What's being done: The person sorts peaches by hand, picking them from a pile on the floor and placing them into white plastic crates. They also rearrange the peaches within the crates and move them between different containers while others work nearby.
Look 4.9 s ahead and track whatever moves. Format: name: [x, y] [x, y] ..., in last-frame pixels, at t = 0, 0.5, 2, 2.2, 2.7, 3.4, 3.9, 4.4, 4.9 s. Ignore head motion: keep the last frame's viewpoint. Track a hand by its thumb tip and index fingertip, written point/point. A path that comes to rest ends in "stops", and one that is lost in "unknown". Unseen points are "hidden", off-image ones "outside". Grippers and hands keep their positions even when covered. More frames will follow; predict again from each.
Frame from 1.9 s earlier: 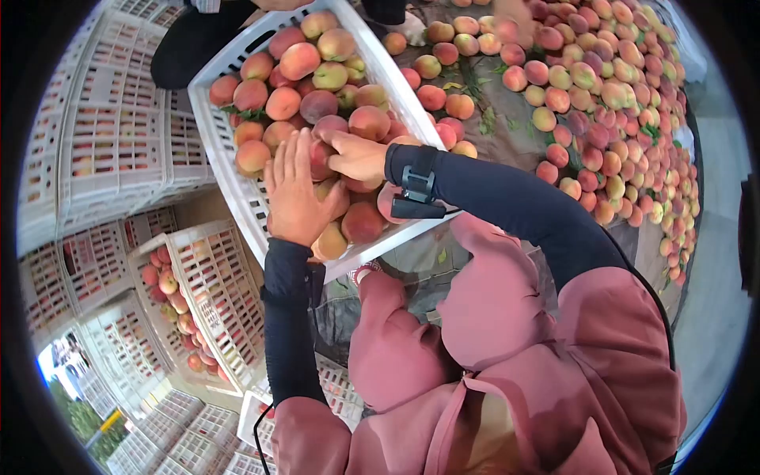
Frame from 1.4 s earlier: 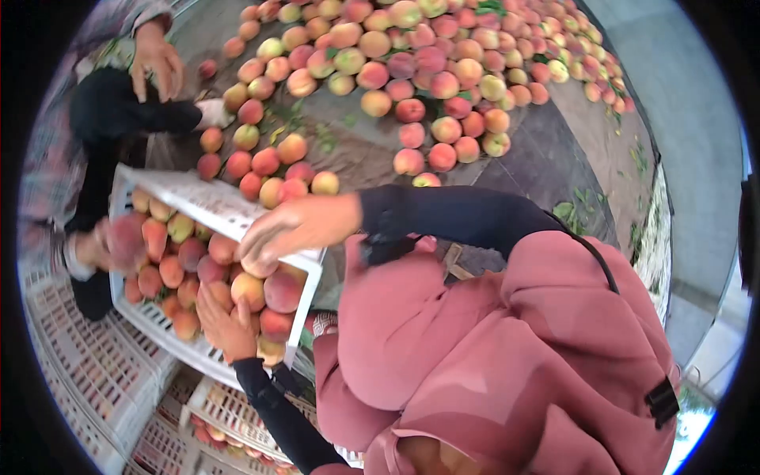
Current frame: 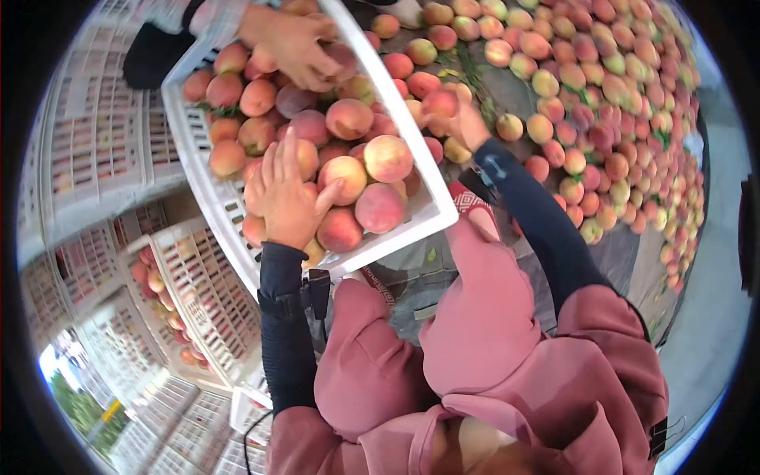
orange-pink peach: [441, 106] [335, 130] stops
pink peach with green tinge: hidden hidden hidden hidden hidden [587, 203] [323, 93] stops
left hand: [336, 180]/[290, 130] [333, 183]/[279, 133] [335, 181]/[296, 137] [276, 176]/[254, 142] [251, 237]/[216, 225] [246, 241]/[212, 228] [248, 244]/[214, 230] [256, 243]/[225, 227] [258, 237]/[227, 222]
right hand: [430, 120]/[437, 90] [324, 147]/[312, 112] [336, 143]/[316, 114] [553, 164]/[550, 135] [558, 250]/[569, 242] [591, 198]/[586, 194] [315, 128]/[298, 76] [461, 116]/[442, 89] [561, 237]/[569, 229]

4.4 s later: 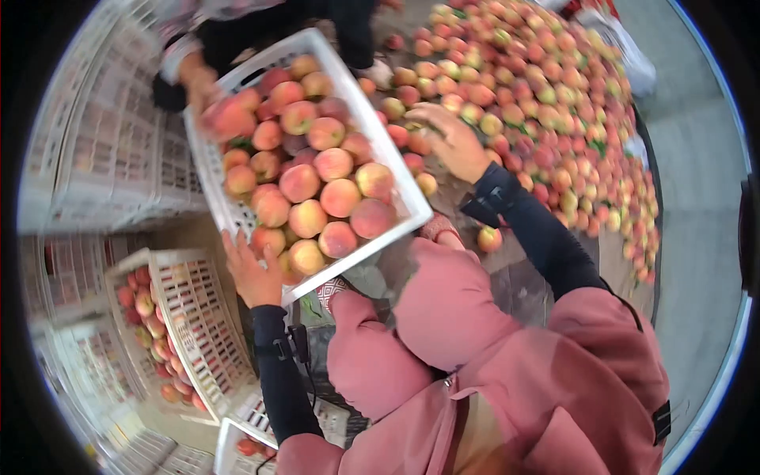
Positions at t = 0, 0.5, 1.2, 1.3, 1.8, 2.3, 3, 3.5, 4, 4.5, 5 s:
red and yellow-green peach: [509, 222] [509, 222] [498, 168] [460, 144] [262, 175] [270, 170] hidden hidden hidden hidden hidden
left hand: [266, 247]/[240, 231] [268, 242]/[240, 229] [263, 249]/[237, 231] [263, 250]/[235, 233] [265, 255]/[235, 235] [278, 193]/[264, 161] [274, 172]/[268, 151] [293, 147]/[278, 120] [298, 147]/[273, 120] [297, 145]/[286, 124] [314, 144]/[293, 125]
right hand: [429, 136]/[416, 120] [521, 246]/[528, 240] [515, 159]/[496, 159] [480, 130]/[454, 132] [261, 175]/[264, 155] [284, 163]/[284, 155] [502, 218]/[496, 214] [501, 209]/[495, 204] [485, 213]/[482, 210] [522, 202]/[518, 197] [470, 220]/[475, 200]

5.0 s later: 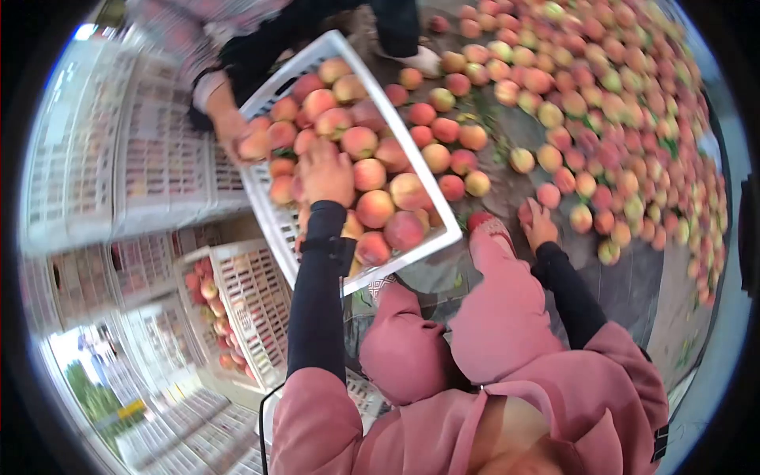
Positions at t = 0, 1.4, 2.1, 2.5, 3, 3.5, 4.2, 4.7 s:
left hand: [347, 156]/[324, 138] [349, 155]/[317, 140] [274, 166]/[266, 152] [287, 155]/[277, 142] [298, 153]/[281, 146] [270, 179]/[258, 167] [316, 252]/[299, 233] [317, 264]/[296, 247]
right hand: [523, 224]/[531, 202] [287, 135]/[287, 122] [353, 109]/[344, 82] [405, 160]/[403, 125] [403, 159]/[406, 124] [404, 157]/[406, 125] [403, 157]/[409, 126] [342, 178]/[325, 149]

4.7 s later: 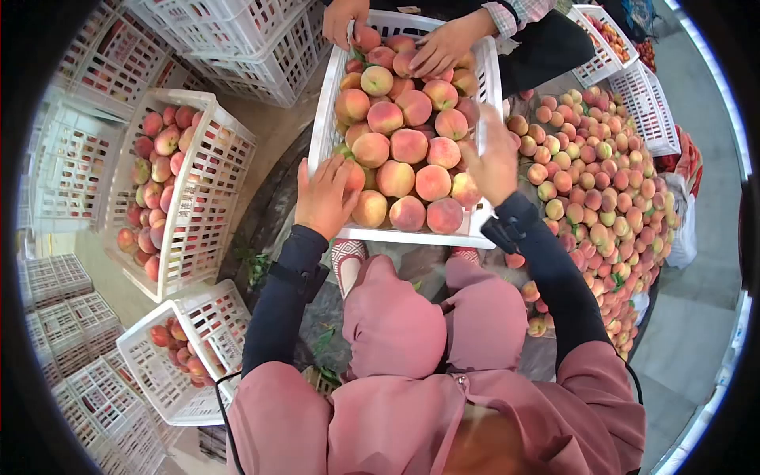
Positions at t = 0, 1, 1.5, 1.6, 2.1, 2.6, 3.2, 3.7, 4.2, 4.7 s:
rosy red peach: hidden hidden [540, 293] [540, 293] [553, 229] [380, 107] [385, 115] stops
left hand: [356, 192]/[350, 162] [367, 184]/[371, 143] [379, 192]/[385, 150] [380, 192]/[386, 150] [387, 195]/[377, 148] [382, 196]/[369, 150] [383, 194]/[369, 157] [405, 191]/[400, 154] [701, 337]/[705, 319] [671, 399]/[688, 381]
right hand: [466, 144]/[475, 114] [558, 231]/[565, 213] [526, 276]/[541, 271] [528, 259]/[539, 256] [560, 222]/[556, 215] [365, 119]/[365, 99] [350, 134]/[350, 126] [583, 280]/[578, 258] [700, 300]/[698, 274] [692, 377]/[704, 338]

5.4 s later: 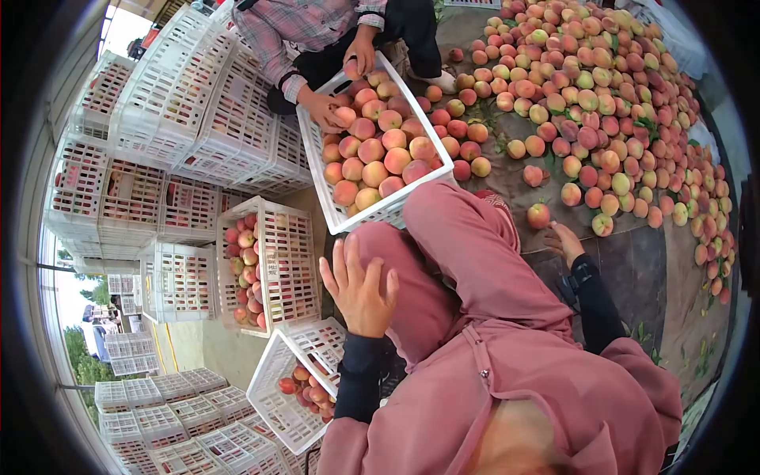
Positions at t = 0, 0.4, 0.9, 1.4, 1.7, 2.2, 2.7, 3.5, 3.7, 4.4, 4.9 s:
left hand: [388, 274]/[379, 268] [407, 286]/[391, 279] [420, 284]/[404, 280] [418, 277]/[401, 282] [411, 261]/[393, 259] [410, 262]/[393, 263] [418, 258]/[401, 260] [411, 272]/[396, 276] [407, 268]/[392, 262] [404, 259]/[391, 258] [403, 258]/[391, 259]
right hand: [557, 220]/[550, 224] [560, 237]/[558, 241] [552, 251]/[551, 259] stops

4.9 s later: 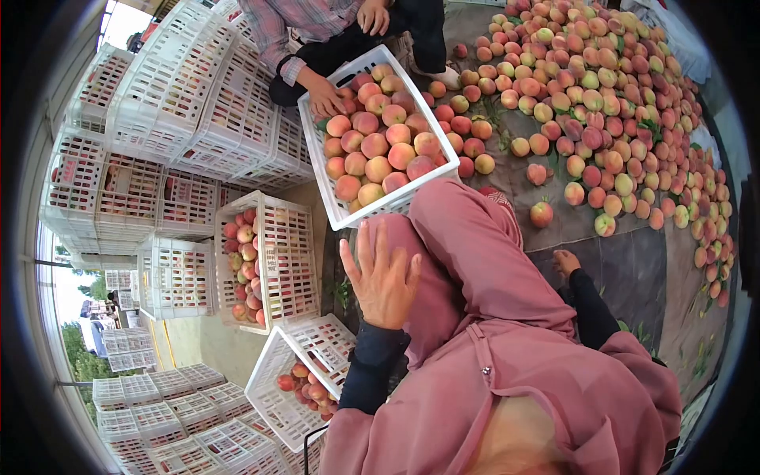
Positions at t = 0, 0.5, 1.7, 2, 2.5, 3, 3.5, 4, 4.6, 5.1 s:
yellow-orange peach: [338, 125] [338, 125] [334, 127] [333, 122] [361, 102] hidden hidden hidden [354, 105] hidden
left hand: [411, 256]/[398, 257] [324, 208]/[314, 198] [332, 147]/[327, 140] [337, 137]/[324, 121] [348, 131]/[334, 115] stops
right hand: [554, 251]/[553, 254] [550, 166]/[547, 163] [336, 126]/[334, 121] [335, 123]/[338, 115] [353, 99]/[352, 99] [362, 119]/[355, 115] [360, 120]/[348, 114] [350, 113]/[340, 107] [344, 110]/[340, 106] [359, 112]/[351, 114]

